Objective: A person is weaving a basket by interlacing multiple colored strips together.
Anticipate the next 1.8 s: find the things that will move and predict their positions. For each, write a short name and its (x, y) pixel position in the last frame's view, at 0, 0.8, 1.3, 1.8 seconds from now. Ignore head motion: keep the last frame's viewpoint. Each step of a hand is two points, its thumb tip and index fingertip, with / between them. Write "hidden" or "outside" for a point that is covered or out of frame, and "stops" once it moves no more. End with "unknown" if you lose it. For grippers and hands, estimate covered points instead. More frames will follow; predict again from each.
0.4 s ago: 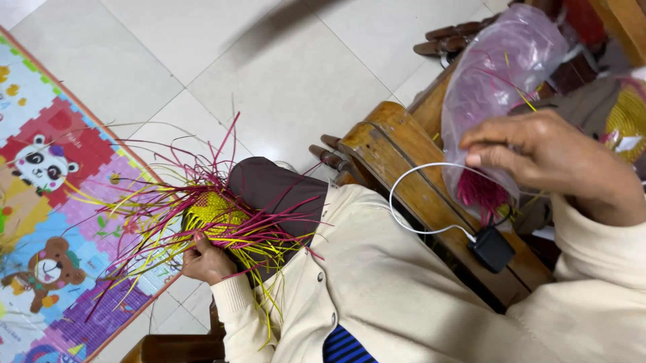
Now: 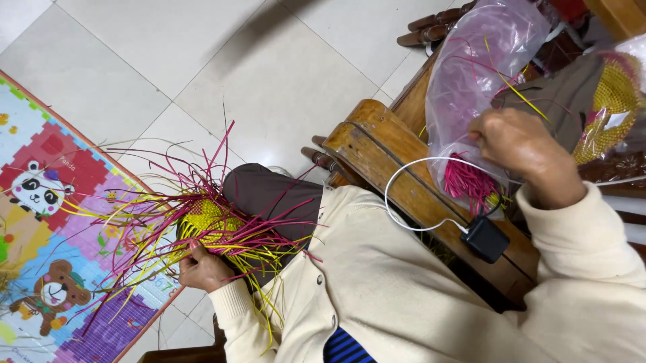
right hand: (488, 141)/(471, 139) (457, 201)/(464, 203) (460, 178)/(462, 166) (455, 143)/(450, 122)

